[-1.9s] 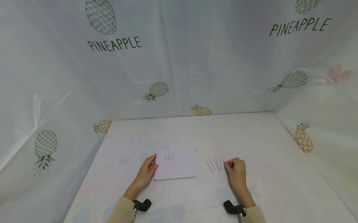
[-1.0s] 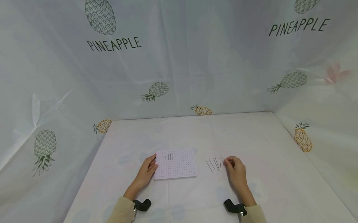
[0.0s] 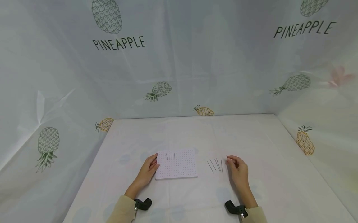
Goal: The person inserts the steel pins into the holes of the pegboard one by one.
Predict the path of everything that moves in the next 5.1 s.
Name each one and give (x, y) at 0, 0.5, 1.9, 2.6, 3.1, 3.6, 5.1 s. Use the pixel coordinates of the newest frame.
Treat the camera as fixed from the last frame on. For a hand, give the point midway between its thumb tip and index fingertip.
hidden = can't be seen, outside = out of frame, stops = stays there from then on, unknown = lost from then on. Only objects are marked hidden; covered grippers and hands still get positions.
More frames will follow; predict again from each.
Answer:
thin steel pin: (227, 159) (227, 158) (215, 154) (202, 154) (195, 154) (187, 153) (175, 156)
right hand: (231, 160) (230, 160) (220, 152) (206, 152) (198, 152) (189, 153) (177, 157)

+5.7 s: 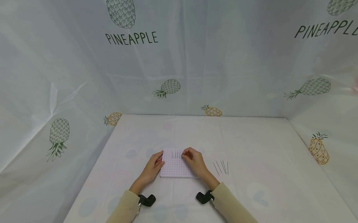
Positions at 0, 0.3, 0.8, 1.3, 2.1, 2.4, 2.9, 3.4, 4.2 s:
right hand: (183, 157) (183, 157) (185, 157) (190, 157) (211, 153) (219, 155) (229, 160) (232, 166) (231, 169)

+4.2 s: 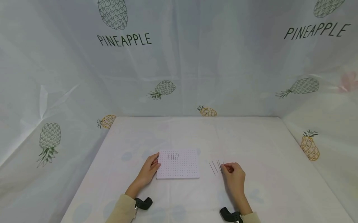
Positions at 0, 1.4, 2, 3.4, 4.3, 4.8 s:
thin steel pin: (223, 164) (223, 166) (223, 164) (220, 159) (204, 155) (190, 154)
right hand: (226, 168) (227, 171) (228, 166) (223, 163) (206, 155) (192, 154)

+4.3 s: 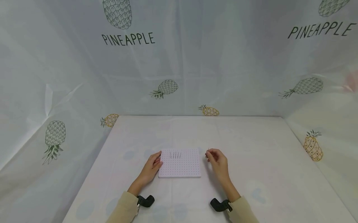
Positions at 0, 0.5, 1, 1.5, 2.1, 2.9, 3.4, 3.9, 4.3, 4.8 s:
thin steel pin: (207, 154) (193, 153) (185, 155) stops
right hand: (209, 154) (195, 153) (185, 155) (184, 155) (183, 156) (182, 158) (186, 156) (195, 153) (204, 154) (215, 154)

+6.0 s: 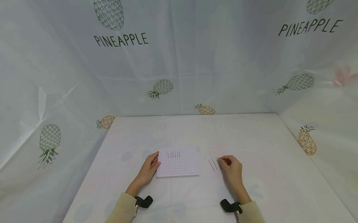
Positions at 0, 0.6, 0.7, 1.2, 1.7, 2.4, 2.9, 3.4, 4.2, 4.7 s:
thin steel pin: (218, 163) (218, 163) (219, 160) (219, 161) (219, 161) (219, 162) (223, 158) (225, 157) (221, 156) (213, 153)
right hand: (223, 161) (223, 163) (223, 163) (223, 165) (223, 167) (223, 165) (227, 159) (228, 157) (223, 157) (216, 152)

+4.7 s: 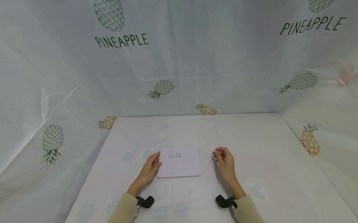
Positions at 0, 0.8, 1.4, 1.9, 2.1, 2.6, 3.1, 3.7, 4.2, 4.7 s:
thin steel pin: (214, 153) (200, 151) (193, 150) (186, 152) (184, 153) stops
right hand: (217, 153) (204, 148) (196, 149) (188, 151) (187, 152) (185, 155) stops

